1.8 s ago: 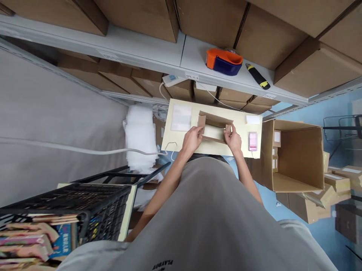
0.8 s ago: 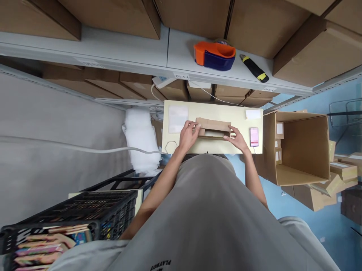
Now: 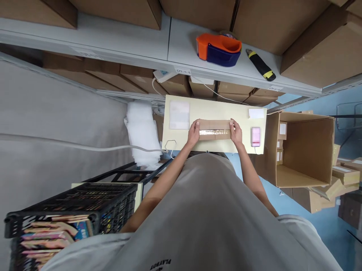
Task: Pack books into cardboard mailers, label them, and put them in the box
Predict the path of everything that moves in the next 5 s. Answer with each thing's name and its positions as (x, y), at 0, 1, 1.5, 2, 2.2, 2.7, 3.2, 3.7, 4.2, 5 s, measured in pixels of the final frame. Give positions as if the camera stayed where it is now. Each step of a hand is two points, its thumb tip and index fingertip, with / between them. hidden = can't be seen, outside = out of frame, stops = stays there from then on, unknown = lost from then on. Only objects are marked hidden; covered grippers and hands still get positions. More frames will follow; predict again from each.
orange and blue tape dispenser: (219, 50) (219, 50) (219, 50) (219, 50) (218, 49) (204, 95) (203, 128) (205, 140) (207, 143) (215, 146)
left hand: (198, 121)/(201, 120) (203, 129)/(203, 128) (203, 123)/(203, 123) (199, 90)/(200, 77) (202, 79)/(206, 59) (200, 115)/(197, 105) (199, 140)/(199, 136) (187, 135)/(191, 130) (196, 137)/(197, 138) (201, 138)/(201, 140)
right hand: (231, 122)/(230, 119) (231, 133)/(231, 128) (230, 128)/(229, 125) (230, 76)/(232, 60) (216, 57)/(222, 41) (201, 105)/(208, 99) (197, 135)/(203, 133) (202, 148)/(208, 143) (210, 152)/(215, 148) (216, 149)/(225, 149)

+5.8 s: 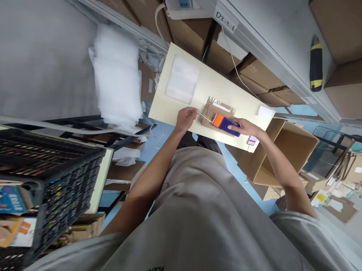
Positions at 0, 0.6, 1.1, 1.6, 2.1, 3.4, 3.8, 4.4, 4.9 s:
small brown cardboard mailer: (218, 113) (218, 113) (218, 113) (218, 113) (218, 113) (222, 119) (219, 118) (221, 119) (220, 112)
orange and blue tape dispenser: (226, 125) (226, 125) (244, 137) (256, 140) (245, 134) (290, 20) stops
left hand: (197, 111)/(197, 113) (208, 116)/(205, 114) (205, 114)/(203, 113) (206, 115)/(203, 113) (205, 114)/(203, 113) (205, 113)/(202, 107) (218, 121)/(208, 112) (204, 115)/(206, 111) (197, 118)/(201, 114)
right hand: (226, 128)/(229, 128) (224, 128)/(226, 128) (241, 139)/(244, 142) (253, 141)/(255, 144) (241, 136)/(240, 136) (251, 121)/(255, 113) (227, 125)/(237, 124) (239, 129)/(236, 125) (233, 128)/(231, 130)

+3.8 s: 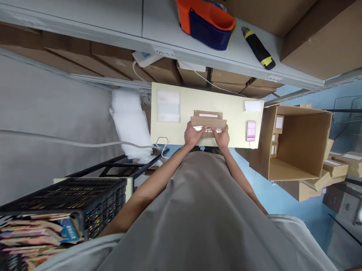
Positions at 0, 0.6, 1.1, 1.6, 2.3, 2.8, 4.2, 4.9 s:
small brown cardboard mailer: (208, 124) (209, 125) (207, 118) (207, 117) (205, 120) (205, 121) (205, 122) (201, 121)
left hand: (206, 127)/(195, 122) (191, 126)/(192, 122) (188, 131)/(191, 126) (186, 112)/(190, 111) (189, 121)/(188, 117) (199, 128)/(202, 130) (186, 122)/(184, 118) (166, 110)/(161, 107)
right hand: (215, 128)/(226, 124) (226, 128)/(225, 125) (222, 128)/(222, 131) (227, 114)/(225, 114) (224, 123)/(222, 123) (210, 123)/(206, 120) (223, 126)/(225, 125) (215, 132)/(218, 133)

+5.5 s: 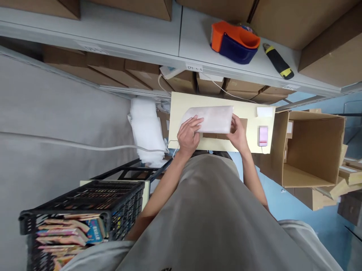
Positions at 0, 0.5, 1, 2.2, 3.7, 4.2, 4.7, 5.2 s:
small brown cardboard mailer: (226, 133) (226, 133) (226, 133) (221, 124) (222, 126) (222, 125) (223, 125) (215, 121)
book in white foam wrap: (208, 120) (229, 133) (230, 122) hidden (223, 125) hidden hidden hidden
left hand: (196, 128)/(200, 130) (218, 137)/(228, 135) (223, 123)/(219, 119) (207, 111)/(209, 111) (218, 139)/(215, 127) (206, 124)/(207, 120) (206, 122)/(208, 121) (218, 80)/(220, 75)
right hand: (219, 128)/(225, 111) (239, 141)/(234, 127) (246, 121)/(246, 109) unknown

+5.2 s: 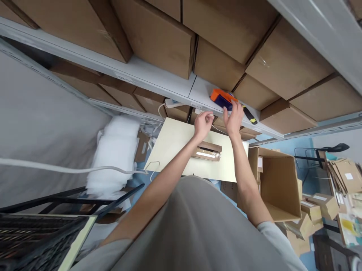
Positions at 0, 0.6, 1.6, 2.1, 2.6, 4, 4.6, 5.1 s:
orange and blue tape dispenser: (225, 100) (215, 121) (201, 150) (212, 155) (216, 157) (210, 149) (206, 150) (206, 151)
left hand: (210, 117)/(212, 114) (203, 135)/(202, 131) (189, 152)/(185, 141) (199, 154)/(199, 152) (204, 155)/(208, 150) (191, 144)/(185, 139) (190, 148)/(185, 143) (193, 147)/(192, 148)
right hand: (224, 110)/(228, 103) (212, 127)/(214, 122) (201, 162)/(203, 154) (213, 163)/(212, 154) (217, 163)/(215, 155) (210, 152)/(212, 153) (205, 152)/(208, 153) (206, 153)/(208, 153)

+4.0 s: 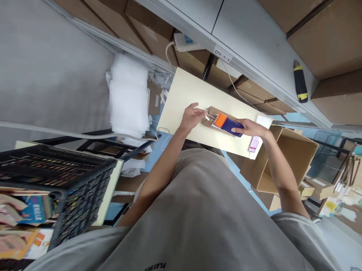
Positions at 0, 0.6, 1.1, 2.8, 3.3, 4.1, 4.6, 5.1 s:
orange and blue tape dispenser: (228, 125) (222, 123) (222, 124) (258, 136) (246, 135) (253, 94) (263, 51) (267, 51)
left hand: (207, 114)/(199, 103) (204, 116)/(199, 108) (208, 116)/(206, 116) unknown
right hand: (230, 131)/(230, 130) (222, 127)/(224, 127) (222, 127)/(225, 127) (264, 145)/(265, 145) (250, 140)/(251, 142) (266, 110)/(265, 100) (273, 69)/(278, 52) (224, 128)/(234, 124)

